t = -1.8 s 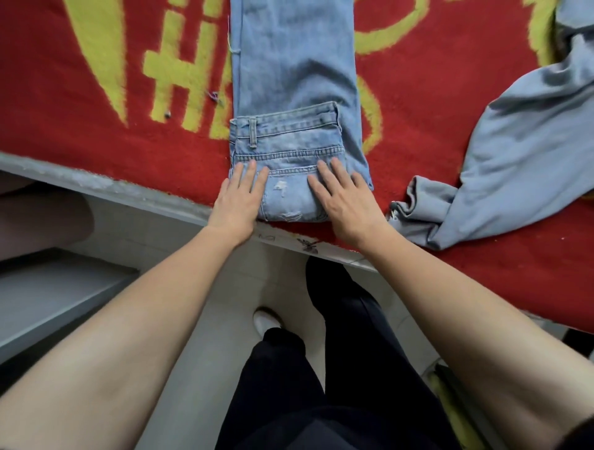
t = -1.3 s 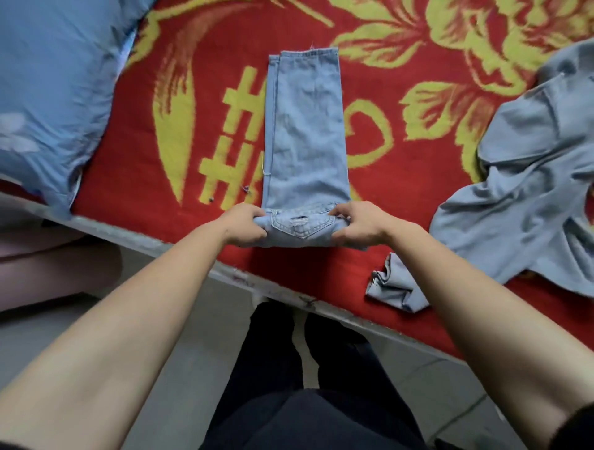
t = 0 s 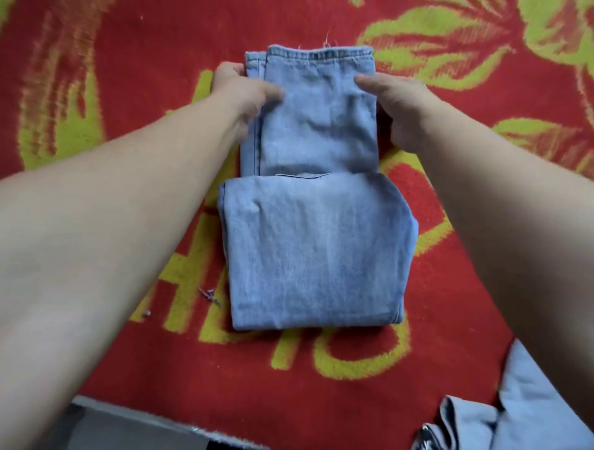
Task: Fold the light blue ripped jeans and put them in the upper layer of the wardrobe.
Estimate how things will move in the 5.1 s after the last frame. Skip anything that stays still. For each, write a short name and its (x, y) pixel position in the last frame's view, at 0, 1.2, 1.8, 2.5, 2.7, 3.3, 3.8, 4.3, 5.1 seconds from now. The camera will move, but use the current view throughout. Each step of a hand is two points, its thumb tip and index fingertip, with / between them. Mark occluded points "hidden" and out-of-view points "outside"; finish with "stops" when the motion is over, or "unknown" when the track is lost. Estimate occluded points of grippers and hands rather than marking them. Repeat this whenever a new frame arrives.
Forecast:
light blue ripped jeans: (316, 200) (311, 249) (313, 282) hidden hidden hidden hidden hidden hidden
left hand: (288, 92)/(265, 79) (287, 273)/(294, 246) (268, 274)/(281, 234) unknown
right hand: (347, 86)/(352, 88) (327, 225)/(370, 167) (353, 291)/(348, 245) unknown

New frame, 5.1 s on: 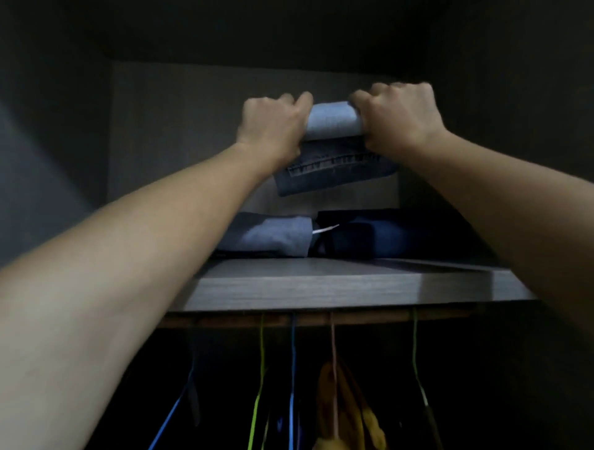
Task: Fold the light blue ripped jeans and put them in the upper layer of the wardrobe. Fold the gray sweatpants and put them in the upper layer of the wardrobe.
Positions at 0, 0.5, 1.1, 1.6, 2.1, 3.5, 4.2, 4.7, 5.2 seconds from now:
light blue ripped jeans: (332, 148) (382, 209) (376, 212) (376, 212) hidden hidden hidden hidden hidden
left hand: (292, 143)/(297, 106) (343, 222)/(359, 209) (329, 194)/(319, 153) (485, 225)/(409, 132) unknown
right hand: (364, 130)/(362, 103) (417, 222)/(402, 195) (430, 190)/(432, 150) outside unknown

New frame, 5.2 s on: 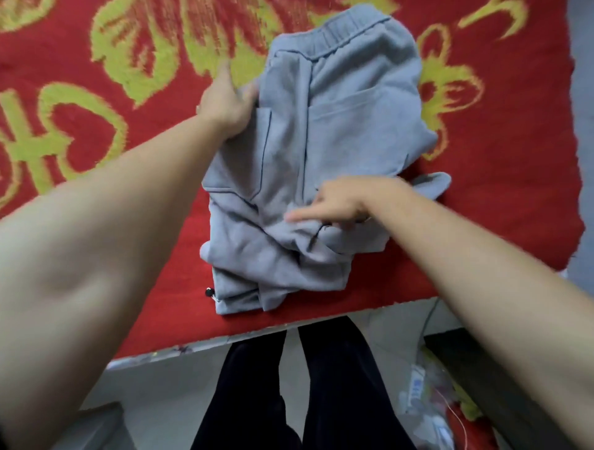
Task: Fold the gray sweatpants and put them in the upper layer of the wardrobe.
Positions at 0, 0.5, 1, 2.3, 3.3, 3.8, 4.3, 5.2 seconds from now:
gray sweatpants: (316, 162) (276, 190) (282, 242) hidden outside hidden hidden hidden
left hand: (255, 84)/(224, 60) (249, 151)/(256, 141) (249, 214)/(241, 205) unknown
right hand: (286, 217)/(326, 229) (350, 110)/(319, 24) (357, 149)/(353, 139) unknown

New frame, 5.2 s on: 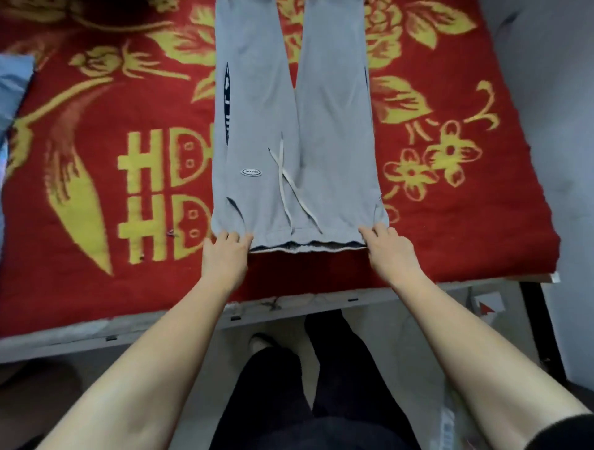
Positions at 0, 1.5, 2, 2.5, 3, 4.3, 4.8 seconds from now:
gray sweatpants: (297, 139) (297, 195) (261, 179) (255, 193) (251, 159) (253, 134) (253, 111)
left hand: (237, 253)/(249, 231) (343, 261)/(343, 264) (247, 261)/(246, 257) (227, 273)/(222, 274) (217, 158)/(216, 160) (228, 91)/(203, 80) (223, 82)/(204, 70)
right hand: (375, 246)/(364, 227) (355, 185)/(355, 183) (249, 168)/(253, 164) (221, 192)/(222, 189) (257, 117)/(261, 112) (250, 54)/(255, 58) (213, 14)/(221, 16)

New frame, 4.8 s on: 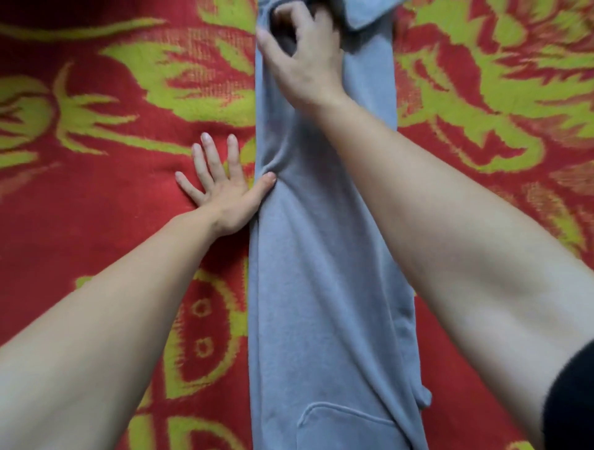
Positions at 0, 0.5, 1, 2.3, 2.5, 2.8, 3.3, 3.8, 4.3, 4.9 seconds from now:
gray sweatpants: (329, 232) (331, 219) (328, 280) (339, 442) outside outside outside outside outside outside
left hand: (273, 174)/(231, 136) (262, 179)/(231, 138) (259, 178)/(231, 138) outside outside outside outside outside outside outside
right hand: (262, 30)/(276, 30) (276, 69)/(299, 13) (318, 211)/(334, 168) outside outside outside outside outside outside outside

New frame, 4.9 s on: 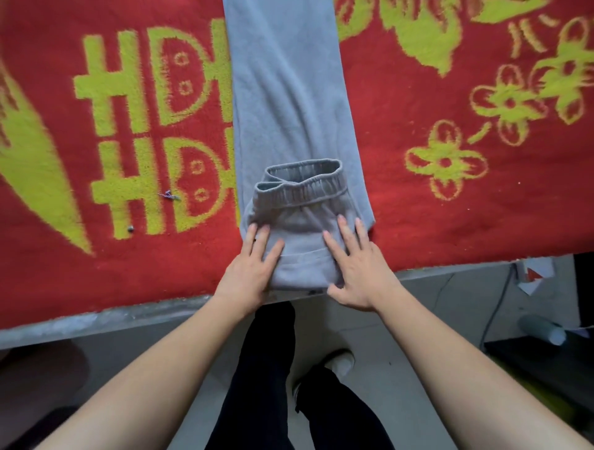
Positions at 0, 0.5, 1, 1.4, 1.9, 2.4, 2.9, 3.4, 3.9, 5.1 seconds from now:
gray sweatpants: (297, 153) (302, 157) (322, 180) (302, 143) (295, 129) (297, 126) (299, 111) (305, 162) (306, 165) hidden
left hand: (270, 287)/(279, 236) (275, 289)/(278, 247) (294, 299)/(279, 265) (250, 137)/(222, 140) (262, 148)/(232, 139) (243, 39)/(216, 60) (240, 22)/(242, 8) (252, 194)/(269, 180) (268, 107)/(261, 88) unknown
right hand: (328, 287)/(328, 229) (365, 276)/(348, 252) (407, 268)/(392, 255) (357, 121)/(376, 101) (308, 153)/(326, 118) (319, 33)/(345, 31) (321, 9)/outside (373, 183)/(357, 167) (327, 118)/(323, 86) unknown

